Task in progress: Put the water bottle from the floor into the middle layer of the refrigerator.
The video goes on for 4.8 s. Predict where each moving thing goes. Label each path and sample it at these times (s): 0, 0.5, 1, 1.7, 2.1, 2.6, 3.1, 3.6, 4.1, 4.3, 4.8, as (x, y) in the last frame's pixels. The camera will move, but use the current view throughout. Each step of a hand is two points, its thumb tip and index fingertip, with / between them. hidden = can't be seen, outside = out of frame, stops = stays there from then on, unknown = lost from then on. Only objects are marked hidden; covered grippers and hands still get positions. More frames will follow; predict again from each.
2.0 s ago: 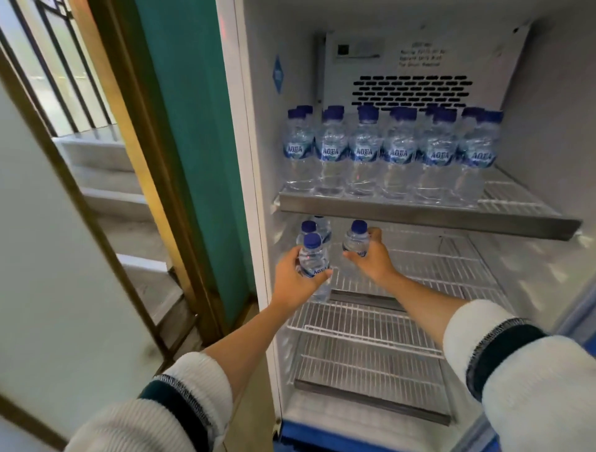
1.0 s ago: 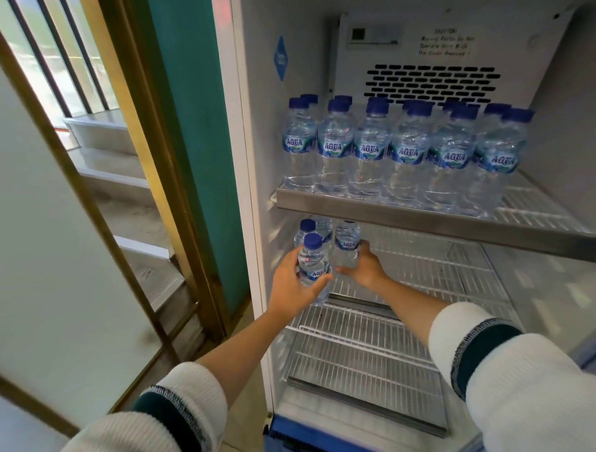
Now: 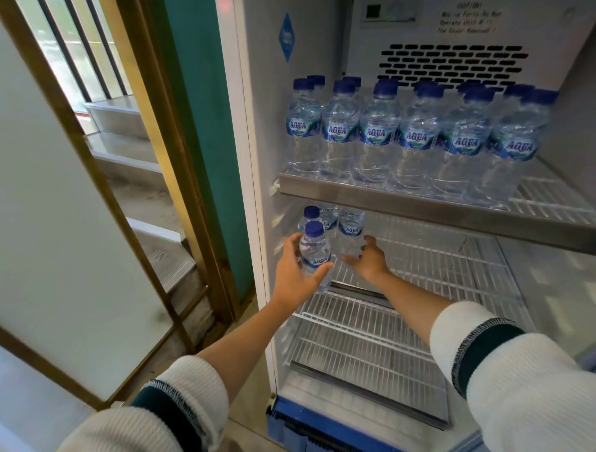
small blue-capped water bottle: (315, 253) (348, 244) (349, 245) (337, 246) stops
left hand: (332, 265)/(309, 236) (363, 250)/(337, 225) (355, 255)/(336, 228) (324, 273)/(302, 243) (324, 274)/(302, 241) (324, 275)/(301, 244) (324, 274)/(300, 246) (285, 343)/(262, 313) outside outside outside
right hand: (341, 257)/(361, 239) (362, 281)/(372, 264) (356, 284)/(366, 265) (330, 274)/(343, 257) (355, 269)/(367, 243) (351, 253)/(357, 233) (357, 266)/(366, 244) (324, 324)/(317, 302) outside outside outside

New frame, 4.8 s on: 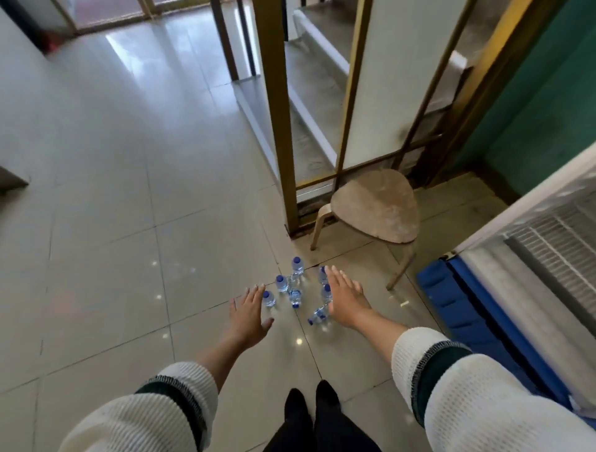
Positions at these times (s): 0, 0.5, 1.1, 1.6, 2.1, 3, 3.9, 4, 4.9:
small blue-capped water bottle: (268, 299) (268, 299) (267, 297) (261, 298) (274, 263) outside outside outside outside
small blue-capped water bottle: (282, 284) (282, 284) (280, 283) (288, 282) (331, 263) outside outside outside outside
left hand: (273, 314)/(260, 280) (272, 322)/(258, 300) (276, 300)/(264, 292) (270, 297)/(259, 293) (288, 260)/(272, 246) outside outside outside outside
right hand: (333, 301)/(329, 263) (304, 302)/(298, 278) (280, 289)/(277, 275) (285, 278)/(294, 270) (333, 241)/(341, 240) outside outside outside outside

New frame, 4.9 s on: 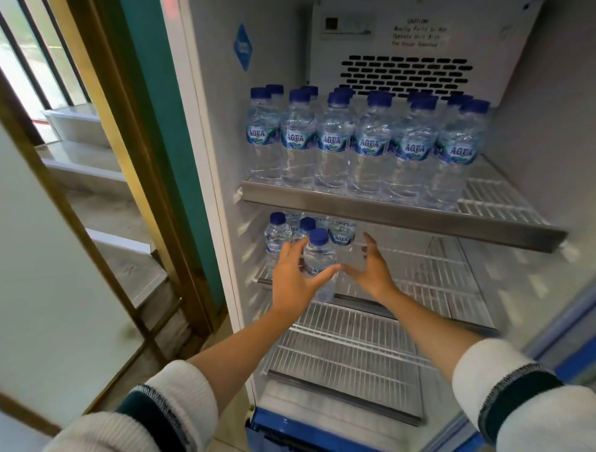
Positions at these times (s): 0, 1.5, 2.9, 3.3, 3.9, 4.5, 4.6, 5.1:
small blue-capped water bottle: (320, 264) (335, 255) stops
left hand: (338, 265)/(309, 238) (314, 339)/(293, 279) (304, 335)/(291, 280) (280, 362)/(251, 310) outside outside outside outside
right hand: (337, 265)/(364, 234) (324, 277)/(346, 261) (328, 290)/(346, 268) (299, 330)/(299, 311) outside outside outside outside

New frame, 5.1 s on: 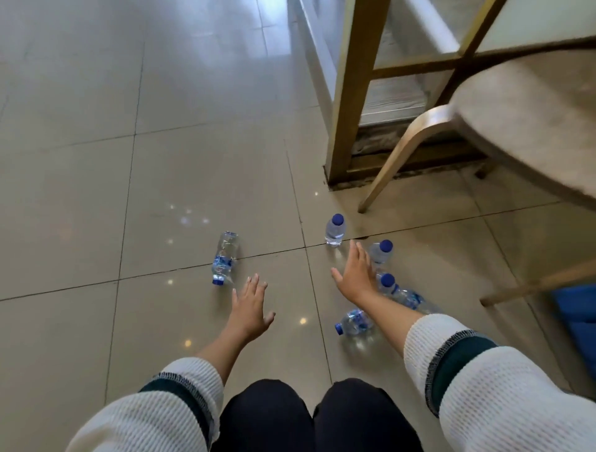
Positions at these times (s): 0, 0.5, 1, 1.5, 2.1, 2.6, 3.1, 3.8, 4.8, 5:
small blue-capped water bottle: (224, 258) (224, 258) (218, 254) (244, 230) hidden hidden hidden hidden hidden hidden
left hand: (274, 309)/(264, 278) (238, 279)/(219, 259) (229, 264)/(207, 256) (271, 251)/(247, 232) unknown
right hand: (333, 268)/(354, 239) (321, 230)/(345, 217) (322, 230)/(340, 220) (331, 228)/(359, 213) unknown

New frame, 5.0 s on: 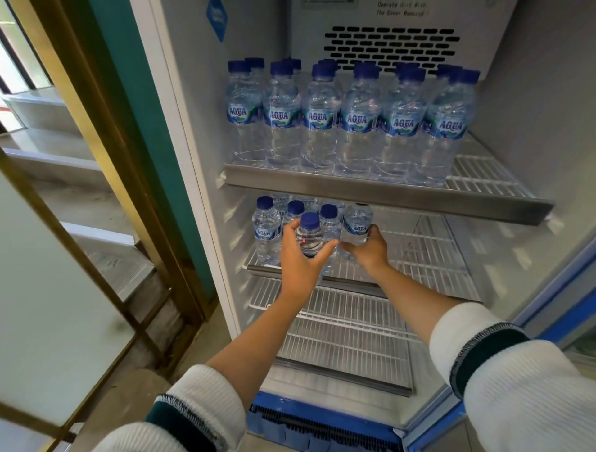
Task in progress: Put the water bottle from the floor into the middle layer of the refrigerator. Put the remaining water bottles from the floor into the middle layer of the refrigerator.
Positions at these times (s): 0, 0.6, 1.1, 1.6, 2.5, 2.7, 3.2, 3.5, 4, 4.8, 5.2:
small blue-capped water bottle: (311, 244) (327, 248) (375, 249) (368, 244) (363, 246) (361, 244) (354, 243) (355, 244) (355, 244) (358, 251) (358, 251)
small blue-capped water bottle: (356, 228) (361, 214) stops
left hand: (337, 242)/(305, 219) (345, 253)/(311, 220) (390, 257)/(361, 220) (380, 253)/(352, 219) (305, 309)/(292, 265) (303, 316)/(292, 267) (301, 322)/(292, 268) (300, 320)/(292, 268) (302, 321)/(293, 268) (241, 396)/(222, 352) outside
right hand: (338, 243)/(359, 230) (367, 268)/(385, 245) (381, 283)/(390, 263) (381, 284)/(388, 265) (359, 275)/(371, 251) (353, 275)/(363, 252) (332, 268)/(357, 252) (333, 275)/(353, 254) (334, 277)/(359, 254) (281, 385)/(282, 330) outside/(143, 451)

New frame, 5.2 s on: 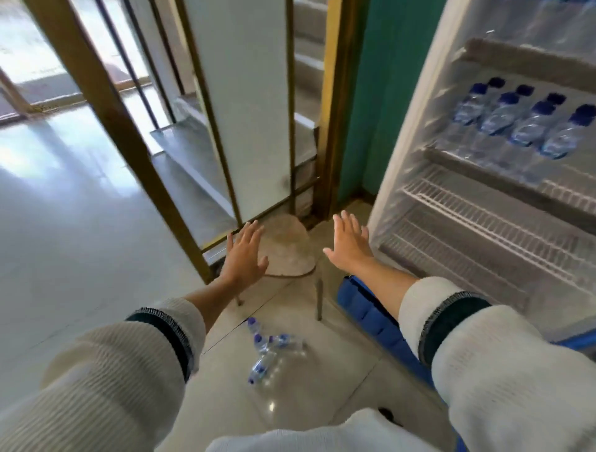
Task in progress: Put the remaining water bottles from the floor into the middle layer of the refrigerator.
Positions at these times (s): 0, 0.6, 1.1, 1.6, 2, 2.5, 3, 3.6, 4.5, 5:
small blue-capped water bottle: (262, 368) (262, 368) (262, 368) (262, 364) (265, 361) (243, 357) (241, 311) (337, 228) (518, 144) (528, 141)
small blue-capped water bottle: (287, 342) (287, 342) (287, 342) (287, 340) (287, 348) (285, 348) (299, 301) (413, 248) (593, 179) (589, 171)
left hand: (268, 256)/(263, 225) (186, 350)/(188, 324) (232, 370)/(231, 361) (261, 372)/(255, 358) (263, 374)/(258, 361) (244, 370)/(236, 364) (240, 321)/(233, 300) (343, 231)/(317, 197) (545, 134)/(511, 116) (556, 141)/(538, 110)
right hand: (324, 246)/(338, 213) (245, 342)/(256, 308) (268, 357)/(276, 338) (280, 351)/(286, 333) (278, 356)/(285, 345) (272, 357)/(284, 347) (275, 312)/(291, 301) (382, 260)/(409, 248) (570, 180)/outside (562, 163)/outside

